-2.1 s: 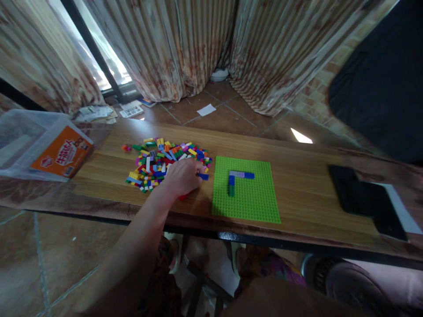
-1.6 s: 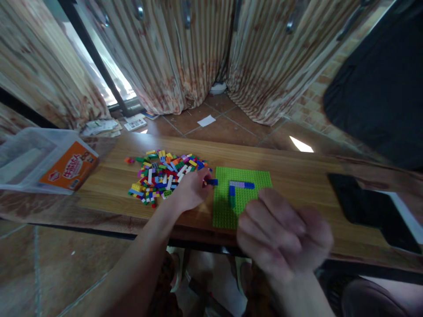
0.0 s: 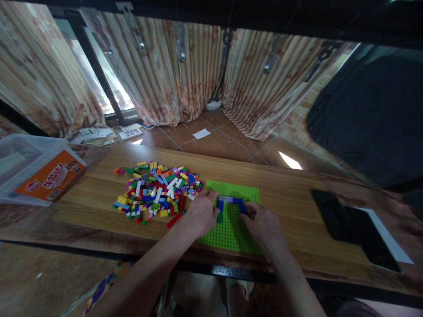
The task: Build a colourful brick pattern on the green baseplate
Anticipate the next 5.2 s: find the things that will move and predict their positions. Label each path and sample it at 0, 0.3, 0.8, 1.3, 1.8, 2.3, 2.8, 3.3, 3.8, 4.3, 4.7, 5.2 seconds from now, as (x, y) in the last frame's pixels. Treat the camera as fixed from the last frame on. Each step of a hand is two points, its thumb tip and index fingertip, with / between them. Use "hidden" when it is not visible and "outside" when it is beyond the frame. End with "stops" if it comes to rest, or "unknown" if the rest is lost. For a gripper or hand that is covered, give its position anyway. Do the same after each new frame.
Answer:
left hand: (216, 209)/(219, 198) (222, 215)/(228, 201) (229, 221)/(239, 208) (227, 224)/(242, 208) (229, 224)/(242, 207) (231, 223)/(241, 208) (218, 201)/(225, 187) (211, 204)/(216, 193) (214, 220)/(222, 190) (218, 224)/(225, 183) (217, 224)/(225, 183) (210, 208)/(214, 175)
right hand: (243, 214)/(244, 208) (241, 212)/(244, 206) (240, 211)/(244, 206) (246, 204)/(243, 209) (245, 204)/(243, 208) (245, 204)/(242, 207) (258, 198)/(254, 204) (240, 205)/(238, 199) (256, 196)/(252, 194) (256, 198)/(251, 196) (252, 202)/(248, 200) (243, 199)/(240, 198)

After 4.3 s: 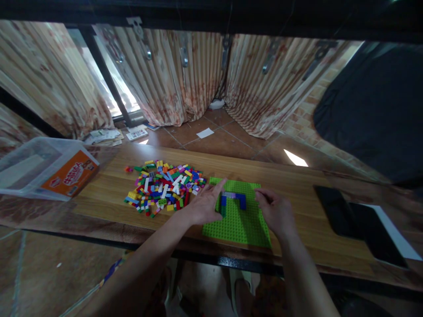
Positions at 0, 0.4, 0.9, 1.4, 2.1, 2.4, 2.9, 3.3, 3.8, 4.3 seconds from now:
lime green brick: (162, 202) (162, 202) (162, 202) (162, 202) (162, 202) (162, 202) (166, 200) (170, 199) (186, 199) hidden
left hand: (221, 218)/(227, 180) (220, 218)/(227, 179) (213, 203)/(217, 171) (172, 163)/(169, 153) (160, 161)/(159, 153) (155, 161)/(155, 153) (158, 159)/(156, 152) (165, 158)/(163, 153) (163, 161)/(163, 155) (166, 163)/(167, 157)
right hand: (257, 194)/(253, 192) (254, 197)/(250, 196) (244, 195)/(242, 193) (199, 210)/(194, 209) (179, 217)/(174, 221) (179, 208)/(174, 208) (159, 206)/(156, 205) (166, 200)/(161, 194) (185, 202)/(183, 194) (172, 196)/(173, 193)

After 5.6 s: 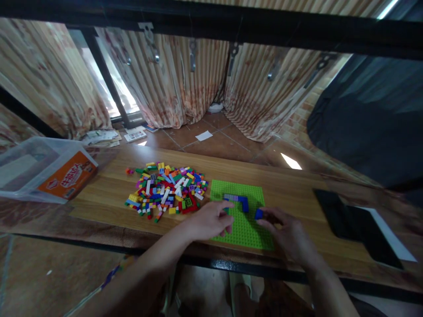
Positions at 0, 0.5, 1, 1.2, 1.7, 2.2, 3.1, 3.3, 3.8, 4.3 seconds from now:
blue rectangular brick: (259, 214) (248, 217) (247, 215) (248, 215) (246, 215) (245, 213) (246, 216) (246, 216) hidden hidden
left hand: (235, 219)/(238, 207) (251, 244)/(243, 215) (254, 248)/(248, 218) (255, 250)/(248, 217) (255, 250)/(246, 216) (250, 247)/(245, 218) (246, 236)/(245, 219) (244, 229)/(242, 211) (241, 237)/(244, 212) (245, 237)/(248, 215)
right hand: (257, 221)/(256, 212) (251, 223)/(247, 210) (252, 218)/(248, 214) (252, 218)/(249, 213) (251, 217)/(247, 213) (249, 215)/(246, 213) (248, 214)/(247, 213) (254, 207)/(252, 211) (248, 209)/(247, 212) (247, 210)/(246, 213)

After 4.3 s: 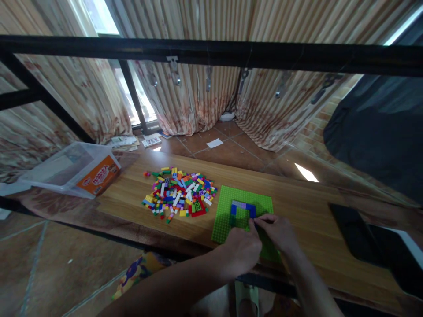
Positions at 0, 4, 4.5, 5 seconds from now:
right hand: (255, 219)/(254, 223) (192, 211)/(191, 208) (192, 211)/(192, 208) (194, 207)/(193, 209)

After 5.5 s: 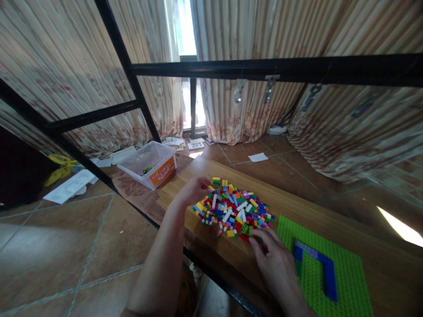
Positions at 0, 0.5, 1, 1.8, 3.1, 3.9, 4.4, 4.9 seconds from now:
handful of assorted colourful bricks: hidden hidden hidden (260, 218) (271, 224) (275, 226) (277, 227) (278, 232)
left hand: (209, 193)/(212, 188) (212, 207)/(222, 196) (228, 209)/(233, 190) (266, 205)/(264, 220) (270, 225)/(276, 210) (275, 211)/(277, 224) (267, 209)/(275, 224) (261, 199)/(273, 214)
right hand: (252, 237)/(250, 233) (252, 237)/(248, 234) (256, 230)/(253, 225) (269, 217)/(260, 218) (290, 215)/(268, 218) (285, 219)/(271, 222) (287, 219)/(274, 226) unknown

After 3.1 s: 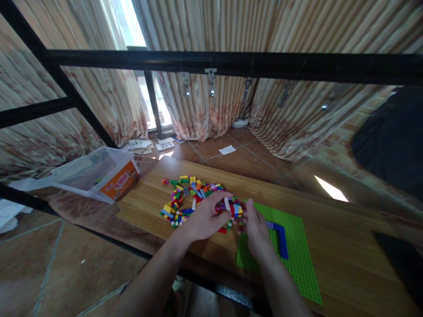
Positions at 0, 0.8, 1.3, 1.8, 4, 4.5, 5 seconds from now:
handful of assorted colourful bricks: (234, 212) (237, 213) (239, 214) (239, 219) (245, 213) (243, 213) (238, 213)
left hand: (231, 214)/(236, 198) (235, 200)/(238, 211) (230, 199)/(238, 211) (222, 191)/(234, 203) (250, 220)/(250, 214) (250, 218)/(248, 211) (244, 208)/(242, 211)

